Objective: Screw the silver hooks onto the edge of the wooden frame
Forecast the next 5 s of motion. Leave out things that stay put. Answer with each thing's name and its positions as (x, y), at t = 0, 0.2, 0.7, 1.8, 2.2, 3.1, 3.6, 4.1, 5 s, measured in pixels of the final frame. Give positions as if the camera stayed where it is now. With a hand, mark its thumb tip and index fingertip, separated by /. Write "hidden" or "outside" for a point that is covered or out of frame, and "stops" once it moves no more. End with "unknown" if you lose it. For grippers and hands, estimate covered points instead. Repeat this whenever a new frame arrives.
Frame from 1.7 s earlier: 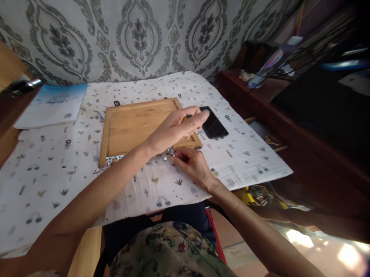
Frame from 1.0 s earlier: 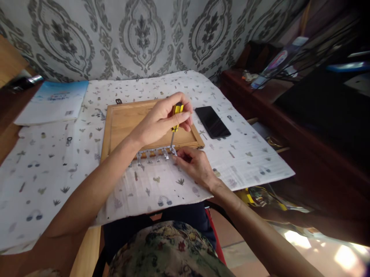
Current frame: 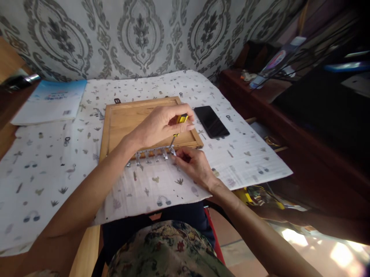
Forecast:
yellow and black screwdriver: (177, 132) (175, 131) (175, 129) (178, 127) (171, 127) (181, 129) (178, 130) (173, 124) (179, 126)
left hand: (195, 125)/(189, 127) (205, 116)/(183, 129) (202, 89)/(176, 119) (206, 92)/(176, 120) (181, 91)/(173, 123) (186, 128)/(176, 129) (190, 120)/(171, 124) (197, 91)/(177, 112) (182, 132)/(183, 132)
right hand: (171, 155)/(178, 162) (171, 156)/(177, 161) (172, 156)/(177, 162) (171, 156)/(176, 162) (172, 156)/(177, 161) (173, 157)/(178, 162) (173, 156)/(177, 162) (172, 156)/(176, 162) (173, 114)/(168, 113)

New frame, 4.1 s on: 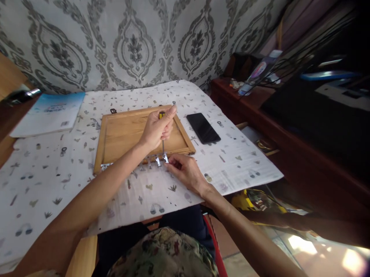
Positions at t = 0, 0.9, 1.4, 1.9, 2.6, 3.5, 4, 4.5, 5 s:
yellow and black screwdriver: (162, 132) (168, 134) (163, 136) (167, 136) (166, 137) (161, 137) (166, 136) (167, 139) (168, 139)
left hand: (181, 103)/(166, 122) (171, 140)/(174, 140) (150, 155)/(160, 159) (153, 157)/(159, 159) (157, 158)/(160, 159) (153, 158)/(158, 162) (151, 157)/(159, 160) stops
right hand: (165, 163)/(169, 168) (160, 124)/(156, 124) (156, 123)/(159, 127) (161, 110)/(168, 131) (163, 105)/(166, 115) (154, 110)/(156, 123) (162, 105)/(161, 117) (166, 106)/(162, 118) (167, 107)/(164, 118)

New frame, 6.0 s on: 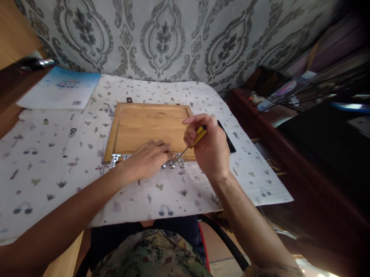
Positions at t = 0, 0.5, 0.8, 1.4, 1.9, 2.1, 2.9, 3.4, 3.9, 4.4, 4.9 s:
right hand: (209, 110)/(188, 127) (199, 122)/(197, 139) (187, 118)/(178, 129) (205, 113)/(184, 132) (197, 119)/(197, 144) (194, 113)/(201, 140) (204, 123)/(194, 146) (205, 105)/(205, 142) (202, 120)/(194, 140) (196, 115)/(182, 119) (200, 115)/(188, 123)

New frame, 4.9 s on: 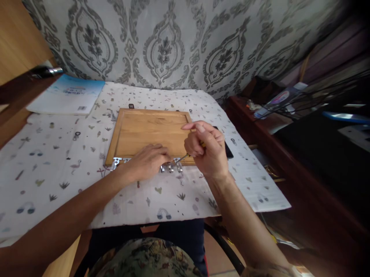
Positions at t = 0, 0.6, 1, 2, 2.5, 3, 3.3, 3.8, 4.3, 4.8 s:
right hand: (196, 122)/(185, 129) (212, 117)/(200, 126) (207, 119)/(197, 127) (202, 120)/(197, 148) (195, 119)/(194, 144) (205, 113)/(203, 143) (207, 115)/(203, 144) (213, 121)/(213, 150) (208, 123)/(211, 149) (199, 122)/(192, 146)

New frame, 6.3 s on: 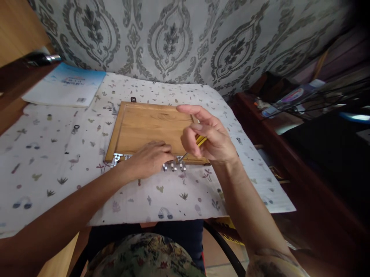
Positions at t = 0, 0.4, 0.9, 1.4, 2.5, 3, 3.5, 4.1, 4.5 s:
yellow and black screwdriver: (195, 145) (199, 147) (201, 145) (210, 146) (195, 153) (190, 154) (197, 153) (208, 152) (204, 150)
right hand: (191, 123)/(177, 113) (211, 115)/(206, 121) (201, 124)/(186, 131) (210, 114)/(200, 116) (201, 151)/(201, 159) (186, 152)/(176, 159) (197, 122)/(181, 134) (214, 134)/(197, 155) (207, 129)/(208, 149)

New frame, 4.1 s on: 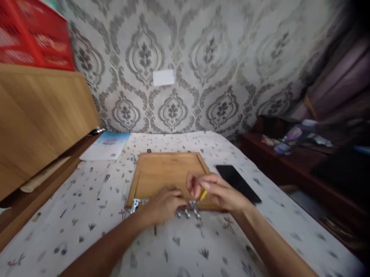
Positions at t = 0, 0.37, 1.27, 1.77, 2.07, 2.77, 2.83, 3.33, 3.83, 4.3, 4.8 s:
yellow and black screwdriver: (202, 196) (200, 195) (205, 191) (199, 192) (200, 194) (197, 194) (198, 194) (199, 194) (199, 192) (200, 190) (201, 189)
left hand: (183, 207)/(188, 209) (179, 202)/(188, 209) (177, 202)/(188, 207) (179, 202)/(189, 207) (177, 202)/(188, 207) (181, 203)/(188, 209) (180, 203)/(188, 208) (182, 205)/(188, 210) (181, 173)/(185, 168) (210, 168)/(217, 176) (217, 155)/(211, 178)
right hand: (201, 182)/(197, 199) (196, 179)/(207, 194) (199, 171)/(199, 189) (196, 169)/(207, 191) (203, 167)/(209, 192) (186, 173)/(182, 178) (191, 170)/(187, 174) (191, 175)/(186, 182) (199, 169)/(189, 176) (223, 160)/(206, 157) (216, 161)/(201, 177)

